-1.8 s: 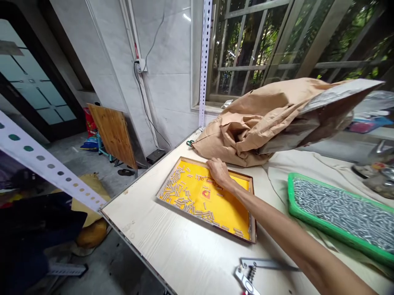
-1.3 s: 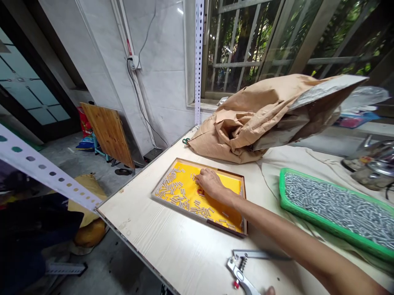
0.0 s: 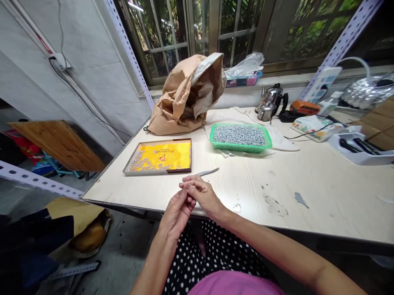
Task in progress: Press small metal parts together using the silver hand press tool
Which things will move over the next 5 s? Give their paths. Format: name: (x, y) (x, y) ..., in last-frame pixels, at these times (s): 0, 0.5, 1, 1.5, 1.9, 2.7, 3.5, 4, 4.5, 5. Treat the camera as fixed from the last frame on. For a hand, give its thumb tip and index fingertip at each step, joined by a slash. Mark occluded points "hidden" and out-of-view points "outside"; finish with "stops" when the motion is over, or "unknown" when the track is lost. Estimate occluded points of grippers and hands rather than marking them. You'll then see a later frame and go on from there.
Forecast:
silver hand press tool: (204, 174) (194, 188) (195, 190) (196, 191) (198, 191) (199, 192) (201, 193) (202, 193) (202, 194) (204, 197)
small metal pin: (184, 188) (179, 187) (185, 198) (190, 199) (190, 202) (191, 204) (191, 204) (192, 203) stops
left hand: (189, 188)/(190, 189) (181, 188)/(180, 187) (188, 196)/(185, 199) (195, 199)/(187, 206) (192, 204)/(187, 208) (196, 203)/(188, 208) (197, 204)/(189, 209) (198, 204)/(189, 208) stops
right hand: (184, 185)/(179, 187) (205, 199)/(202, 193) (209, 189)/(210, 193) (210, 191)/(211, 196) (211, 192)/(210, 197) (213, 199)/(204, 175) (214, 200)/(209, 179) (209, 190)/(208, 177) (214, 177)/(213, 181) (209, 208)/(203, 182)

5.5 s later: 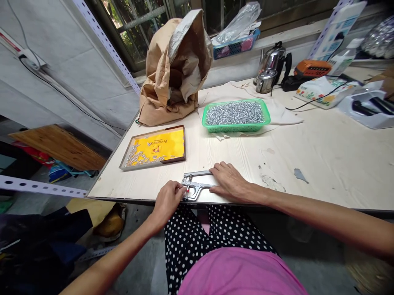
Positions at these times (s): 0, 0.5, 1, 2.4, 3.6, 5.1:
silver hand press tool: (197, 184) (200, 177) (198, 176) (175, 179) (183, 179) (187, 183)
small metal pin: hidden hidden hidden hidden (168, 181) (177, 192)
left hand: (187, 188)/(184, 192) (202, 186)/(201, 169) (201, 178)/(197, 176) (201, 189)/(202, 177) (166, 182)/(169, 183) (181, 193)/(176, 196)
right hand: (211, 188)/(212, 177) (207, 187)/(202, 171) (204, 175)/(206, 175) (167, 147)/(166, 149) (195, 182)/(196, 184) (200, 190)/(189, 164)

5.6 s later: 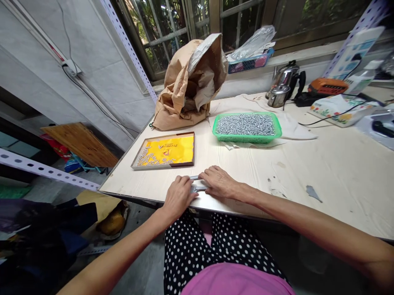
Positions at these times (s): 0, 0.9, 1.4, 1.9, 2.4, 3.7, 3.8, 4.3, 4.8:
silver hand press tool: (198, 185) (204, 179) (191, 182) (187, 194) (188, 183) (185, 190) (185, 190) (191, 182) (192, 182)
small metal pin: hidden hidden hidden hidden hidden (179, 171) (182, 173) (175, 184) (183, 191)
left hand: (197, 193)/(195, 183) (208, 180)/(203, 181) (220, 199)/(218, 185) (220, 204)/(217, 191) (220, 203)/(217, 186) (176, 173)/(182, 172) (181, 174)/(187, 175) (178, 183)/(176, 184) (185, 188)/(183, 194)
right hand: (206, 189)/(202, 181) (208, 179)/(210, 181) (213, 164)/(211, 166) (181, 194)/(183, 192) (190, 148)/(189, 151) (182, 169)/(181, 170) (185, 174)/(183, 175) (202, 186)/(203, 188) (206, 186)/(207, 189)

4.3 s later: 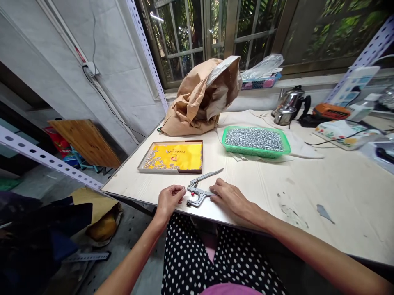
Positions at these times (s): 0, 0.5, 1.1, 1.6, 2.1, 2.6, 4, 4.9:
silver hand press tool: (201, 189) (202, 190) (204, 192) (205, 193) (205, 193) (207, 194) (208, 198) (207, 198)
small metal pin: (185, 190) (192, 197) (195, 202) (197, 202) stops
left hand: (189, 188)/(186, 190) (195, 195)/(191, 202) (200, 204)/(191, 208) (201, 204)/(191, 208) (200, 204)/(192, 210) (198, 204)/(194, 209) stops
right hand: (213, 195)/(213, 196) (216, 195)/(216, 198) (216, 197)/(217, 199) (218, 197)/(218, 199) (219, 197)/(219, 199) (219, 193)/(221, 193) (226, 180)/(222, 181) (217, 206)/(216, 179)

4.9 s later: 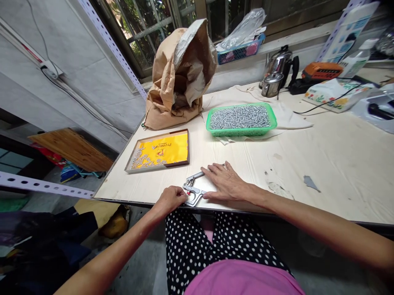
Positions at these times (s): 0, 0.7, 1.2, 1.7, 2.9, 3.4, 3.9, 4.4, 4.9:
silver hand press tool: (196, 188) (198, 188) (194, 186) (197, 180) (187, 187) (189, 192) (190, 189) (189, 189) (186, 186)
small metal pin: hidden hidden hidden hidden hidden hidden hidden (166, 162) (176, 191)
left hand: (185, 197)/(184, 203) (185, 197)/(184, 202) (187, 193)/(185, 184) (195, 183)/(193, 169) (215, 211)/(210, 192) (212, 212)/(208, 193) (159, 157)/(162, 159) (164, 163)/(166, 163) (177, 190)/(176, 194)
right hand: (203, 196)/(201, 169) (208, 200)/(210, 173) (207, 190)/(207, 179) (202, 173)/(196, 171) (191, 177)/(189, 177) (164, 177)/(163, 178) (211, 125)/(211, 122) (194, 193)/(194, 192) (193, 192)/(194, 191)

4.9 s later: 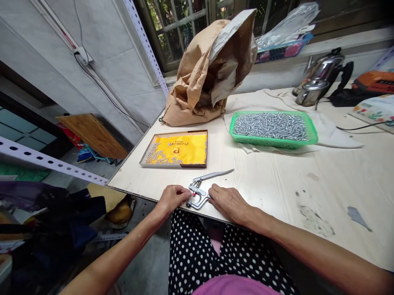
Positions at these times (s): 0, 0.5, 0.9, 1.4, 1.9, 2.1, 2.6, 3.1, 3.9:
silver hand press tool: (201, 189) (200, 190) (199, 191) (201, 190) (201, 191) (201, 190) (202, 190) (214, 189) (215, 190)
left hand: (193, 194)/(190, 197) (194, 198)/(190, 202) (194, 201)/(188, 207) (196, 201)/(188, 205) (196, 201)/(188, 206) (196, 201)/(189, 205) (196, 199)/(188, 206) (214, 200)/(217, 184) (219, 194)/(212, 190)
right hand: (210, 199)/(211, 198) (212, 197)/(211, 198) (212, 197)/(211, 198) (209, 200)/(211, 195) (220, 205)/(211, 171) (218, 202)/(210, 174) (218, 200)/(220, 183) (217, 198)/(220, 187) (218, 192)/(222, 191)

